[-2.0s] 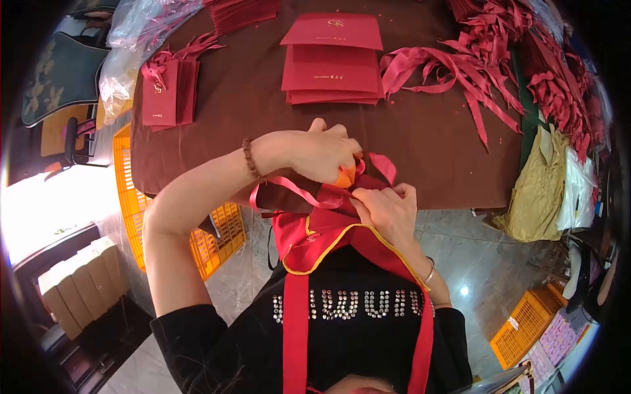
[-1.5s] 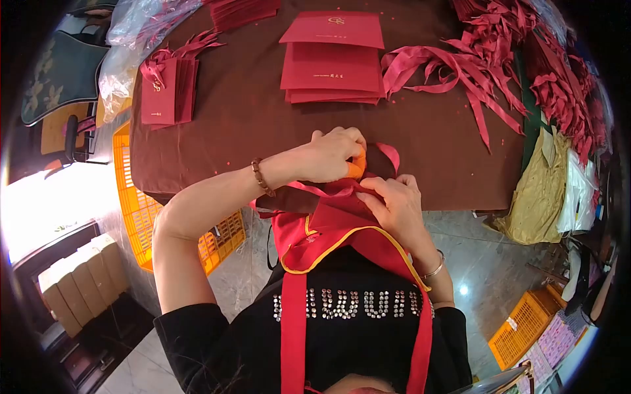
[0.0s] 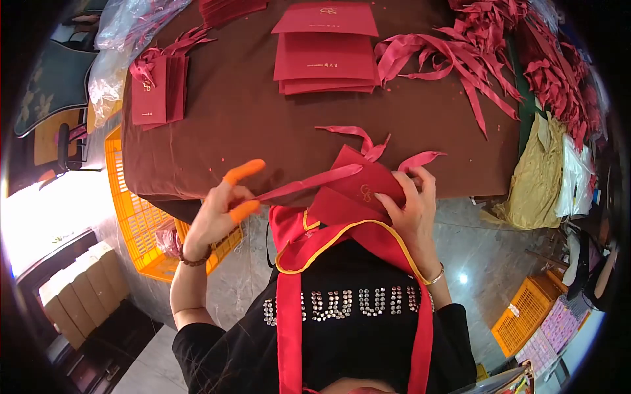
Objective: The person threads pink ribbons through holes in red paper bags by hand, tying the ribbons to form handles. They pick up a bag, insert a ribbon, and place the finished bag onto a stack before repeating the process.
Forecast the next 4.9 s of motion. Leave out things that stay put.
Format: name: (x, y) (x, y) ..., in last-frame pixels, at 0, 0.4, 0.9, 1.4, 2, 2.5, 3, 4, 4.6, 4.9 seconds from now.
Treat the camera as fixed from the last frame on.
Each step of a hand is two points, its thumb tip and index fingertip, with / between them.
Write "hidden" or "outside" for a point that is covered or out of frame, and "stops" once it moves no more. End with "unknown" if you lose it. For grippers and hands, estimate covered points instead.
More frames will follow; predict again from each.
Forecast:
red paper bag with gold logo: (355, 192) (355, 194) (338, 177) (343, 177) (344, 177) (336, 181) (345, 197) (338, 210) stops
pink ribbon: (308, 182) (262, 178) (310, 165) (309, 163) (305, 170) (299, 177) (287, 187) (339, 209) (341, 205) (341, 203)
left hand: (253, 204)/(256, 164) (179, 223)/(179, 178) (360, 199)/(369, 191) (352, 203)/(354, 194) (352, 207)/(351, 204) (354, 205)/(352, 202) (359, 201)/(361, 187) (346, 196)/(345, 196) (353, 191)/(348, 188) (351, 188)/(352, 185)
right hand: (381, 194)/(398, 173) (390, 202)/(402, 185) (374, 197)/(377, 185) (375, 197)/(379, 186) (375, 203)/(379, 191) (376, 206)/(378, 197) (375, 210)/(373, 199) (360, 211)/(361, 199) (359, 204)/(364, 195) (357, 205)/(364, 196)

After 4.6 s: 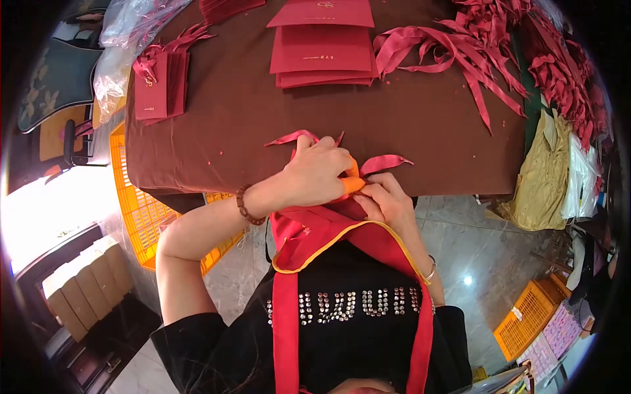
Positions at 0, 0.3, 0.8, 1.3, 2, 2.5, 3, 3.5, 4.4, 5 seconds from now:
red paper bag with gold logo: (337, 205) (335, 204) (334, 203) (312, 189) (316, 194) (315, 193) (343, 142) (149, 79) (147, 87) (147, 87)
pink ribbon: (337, 199) (338, 197) (331, 195) (324, 192) (325, 191) (331, 143) (388, 119) (138, 62) (144, 63) (144, 63)
red paper bag with gold logo: (322, 13) (322, 13) (322, 13) (322, 13) (322, 13) (322, 13) (322, 13) (322, 13) (328, 11) (428, 148)
left hand: (350, 185)/(345, 182) (348, 182)/(350, 179) (352, 169)/(352, 167) (344, 114)/(344, 116) (350, 160)/(347, 154) (357, 90)/(358, 88) (301, 156)/(299, 114) (132, 105)/(126, 88) (286, 31)/(290, 4) (438, 78)/(447, 49)
right hand: (357, 198)/(362, 189) (354, 199)/(361, 190) (354, 188)/(358, 178) (342, 193)/(349, 187) (342, 196)/(349, 177) (335, 208)/(361, 157) (376, 169)/(427, 117) (365, 158)/(368, 135) (354, 137)/(355, 118) (456, 136)/(470, 115)

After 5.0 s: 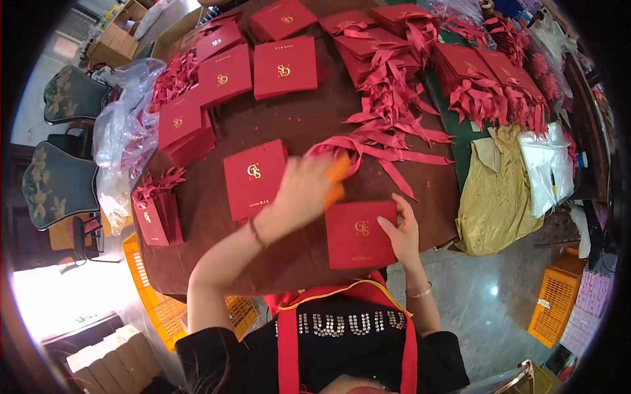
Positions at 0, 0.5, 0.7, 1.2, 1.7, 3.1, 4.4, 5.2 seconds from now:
red paper bag with gold logo: (362, 234) (352, 225) (351, 227) (325, 256) (318, 263) (313, 271) (295, 283) (297, 280)
pink ribbon: hidden (342, 141) (326, 150) (247, 241) (229, 258) (233, 283) (264, 290) (269, 279)
left hand: (340, 193)/(341, 166) (320, 137)/(326, 125) (301, 149)/(308, 129) (218, 263)/(218, 246) (276, 226)/(271, 220) (298, 254)/(296, 253) (281, 263)/(290, 259) (292, 234)/(292, 231)
right hand: (377, 222)/(388, 196) (366, 215)/(372, 191) (354, 215)/(361, 190) (324, 246)/(332, 228) (315, 250)/(318, 239) (315, 258)/(314, 245) (298, 275)/(299, 270) (300, 274)/(298, 265)

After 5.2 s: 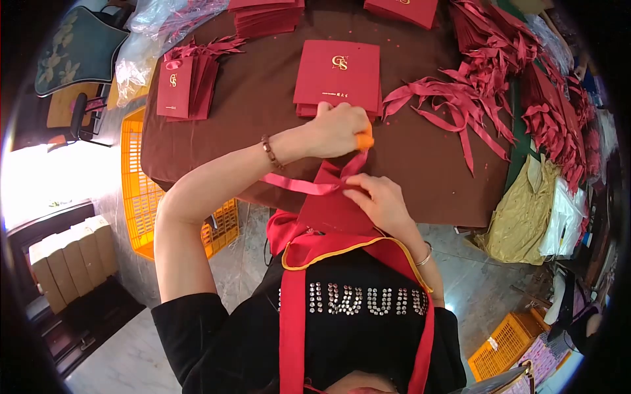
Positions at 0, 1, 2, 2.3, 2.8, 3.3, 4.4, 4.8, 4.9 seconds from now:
red paper bag with gold logo: (335, 202) (341, 199) (351, 192) (353, 193) (354, 194) (352, 191) (340, 212) (332, 217) (331, 212)
pink ribbon: (311, 187) (292, 180) (328, 176) (325, 176) (325, 178) (327, 175) (327, 208) stops
left hand: (366, 143)/(360, 143) (235, 161)/(227, 167) (364, 203)/(368, 190) (363, 196)/(366, 183) (364, 195)/(367, 186) (368, 195)/(367, 188) (363, 189)/(357, 188) (368, 168)/(362, 166) (355, 162)/(347, 161)
right hand: (349, 195)/(350, 183) (371, 198)/(381, 176) (378, 194)/(379, 190) (377, 197)/(379, 192) (378, 199)/(380, 193) (380, 200)/(379, 194) (366, 204)/(369, 194) (353, 208)/(357, 196) (354, 208)/(360, 194)

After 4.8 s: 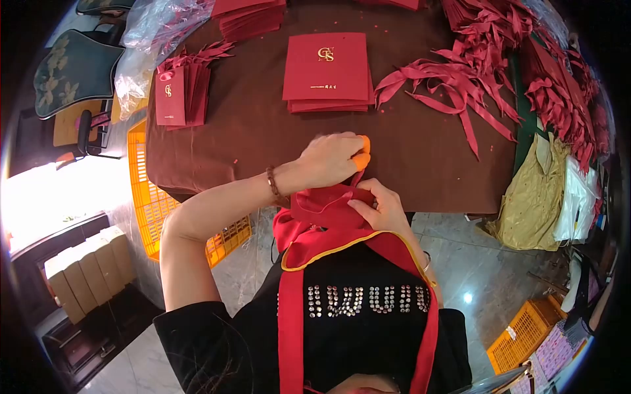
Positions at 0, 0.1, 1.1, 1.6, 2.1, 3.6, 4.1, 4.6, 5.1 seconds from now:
red paper bag with gold logo: (330, 211) (330, 206) (328, 193) (329, 185) (378, 177) (362, 188) (366, 193) stops
pink ribbon: (325, 205) (327, 201) (340, 172) (358, 158) (368, 123) (354, 133) (356, 139) stops
left hand: (363, 159)/(357, 157) (349, 153)/(342, 153) (362, 101)/(368, 90) (327, 163)/(342, 156) (347, 148)/(350, 137) (340, 174)/(345, 161) (349, 174)/(352, 159) (354, 169)/(350, 158) (352, 180)/(364, 158)
right hand: (351, 201)/(355, 189) (353, 200)/(358, 186) (352, 200)/(364, 181) (355, 190)/(375, 160) (447, 146)/(445, 140) (371, 166)/(379, 153) (376, 163)/(376, 164) (374, 172)/(374, 165) (374, 173)/(372, 167)

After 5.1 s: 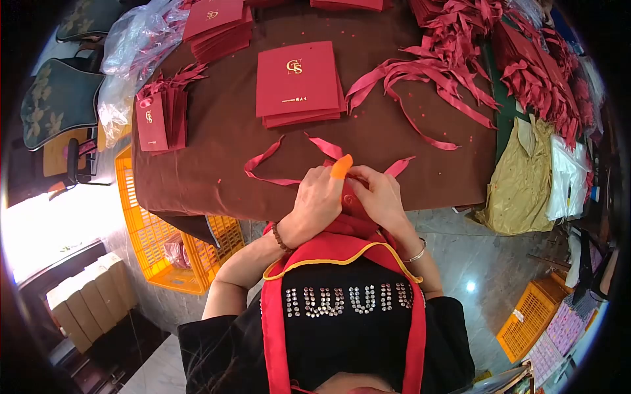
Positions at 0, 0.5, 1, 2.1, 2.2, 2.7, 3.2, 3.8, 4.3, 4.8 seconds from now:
red paper bag with gold logo: (349, 202) (348, 206) (344, 208) (333, 213) (333, 213) (327, 213) (323, 212) (342, 200) (340, 201) (344, 205)
pink ribbon: (328, 148) (328, 152) (317, 152) (332, 155) (339, 149) (333, 162) (381, 177) (390, 165) (390, 168) (393, 172)
pink ribbon: (252, 173) (252, 171) (252, 174) (283, 203) (285, 204) (281, 205) (299, 204) (295, 189) (284, 189) (282, 180)
left hand: (332, 188)/(340, 165) (331, 193)/(353, 167) (333, 184)/(334, 164) (324, 178)/(327, 173) (329, 178)/(332, 173) (321, 181)/(320, 180) (337, 172)/(341, 173) (271, 144)/(266, 143) (225, 146)/(223, 136) (205, 142)/(205, 123)
right hand: (352, 179)/(350, 172) (352, 185)/(350, 178) (349, 186)/(349, 177) (331, 202)/(342, 191) (331, 202)/(345, 190) (326, 201)/(336, 195) (326, 202)/(332, 197) (369, 196)/(376, 172) (367, 198)/(376, 177) (381, 201)/(385, 189)

